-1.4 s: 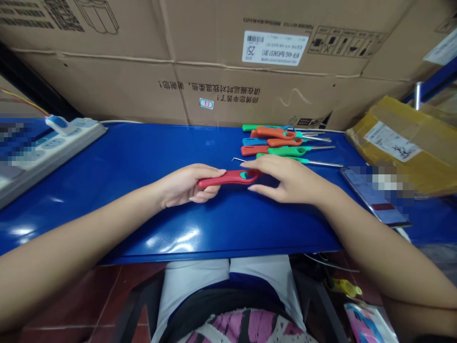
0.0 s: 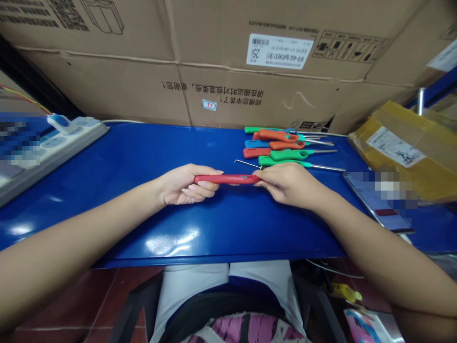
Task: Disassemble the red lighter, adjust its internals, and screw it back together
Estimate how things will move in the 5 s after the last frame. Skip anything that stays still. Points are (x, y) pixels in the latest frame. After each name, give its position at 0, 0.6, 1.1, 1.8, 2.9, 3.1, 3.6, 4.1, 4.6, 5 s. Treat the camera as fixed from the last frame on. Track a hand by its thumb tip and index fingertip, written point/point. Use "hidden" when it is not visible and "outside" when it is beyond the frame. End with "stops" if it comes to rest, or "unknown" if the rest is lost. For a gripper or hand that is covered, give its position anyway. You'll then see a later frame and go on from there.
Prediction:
red utility lighter: (239, 179) (241, 171) (245, 176) (232, 159) (233, 185) (232, 188) (233, 186) (242, 180) (248, 182) (253, 195)
black and yellow screwdriver: (253, 166) (253, 166) (253, 166) (253, 166) (253, 166) (253, 166) (253, 166) (262, 167) (270, 169) (268, 167)
left hand: (222, 174)/(205, 178) (218, 167)/(228, 166) (228, 175)/(231, 172) (212, 162)/(216, 155) (230, 194)/(227, 191) (231, 192)/(226, 198) (230, 195)/(232, 187) (223, 187)/(227, 177) (220, 176)/(228, 172) (223, 199)/(235, 192)
right hand: (257, 182)/(257, 185) (262, 172)/(267, 179) (254, 184)/(263, 189) (267, 169)/(262, 165) (255, 189)/(258, 194) (253, 190)/(252, 197) (254, 190)/(255, 196) (265, 188)/(269, 186) (274, 173)/(277, 167) (274, 171)/(279, 168)

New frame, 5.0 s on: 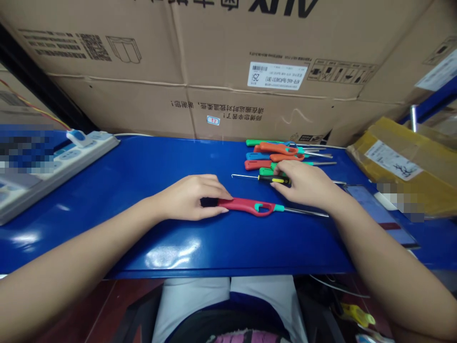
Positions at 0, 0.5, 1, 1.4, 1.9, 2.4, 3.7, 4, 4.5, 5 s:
black and yellow screwdriver: (268, 179) (283, 154) (279, 158) (271, 167) (269, 169) (269, 173) (256, 173) (267, 157) (278, 165) (259, 177)
left hand: (226, 211)/(237, 204) (232, 211)/(236, 200) (237, 201)/(237, 183) (237, 199)/(239, 195) (234, 201)/(236, 201) (232, 202)/(232, 203) (233, 200)/(231, 199) (236, 215)/(239, 190) (236, 218)/(242, 203) (237, 218)/(242, 205)
right hand: (275, 183)/(280, 180) (288, 148)/(290, 150) (290, 134)/(282, 148) (278, 147)/(272, 161) (278, 149)/(273, 162) (275, 158)/(273, 163) (236, 178)/(249, 170) (265, 136)/(266, 143) (279, 147)/(276, 157) (256, 166)/(256, 170)

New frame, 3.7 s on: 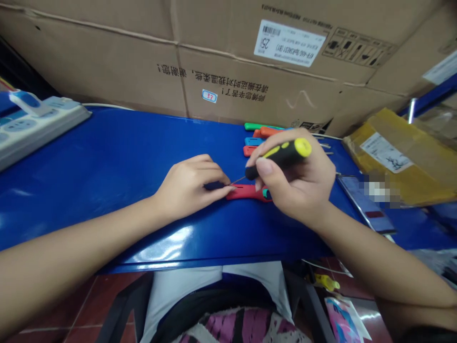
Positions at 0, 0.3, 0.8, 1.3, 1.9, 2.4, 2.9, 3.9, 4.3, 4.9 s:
red utility lighter: (253, 192) (259, 194) (262, 197) (259, 197) stops
black and yellow screwdriver: (271, 160) (285, 141) (295, 151) (270, 165) (266, 169) (263, 170) (260, 166) (259, 168) (258, 168) (265, 174)
left hand: (234, 189)/(230, 187) (235, 204)/(238, 178) (235, 207)/(241, 192) stops
right hand: (248, 164)/(260, 156) (290, 113)/(282, 124) (302, 129)/(292, 142) (269, 152)/(265, 157) (264, 158)/(263, 161) (262, 163)/(257, 160) (261, 166)/(256, 127) (265, 178)/(250, 137) (263, 175)/(247, 136) (252, 180)/(252, 149)

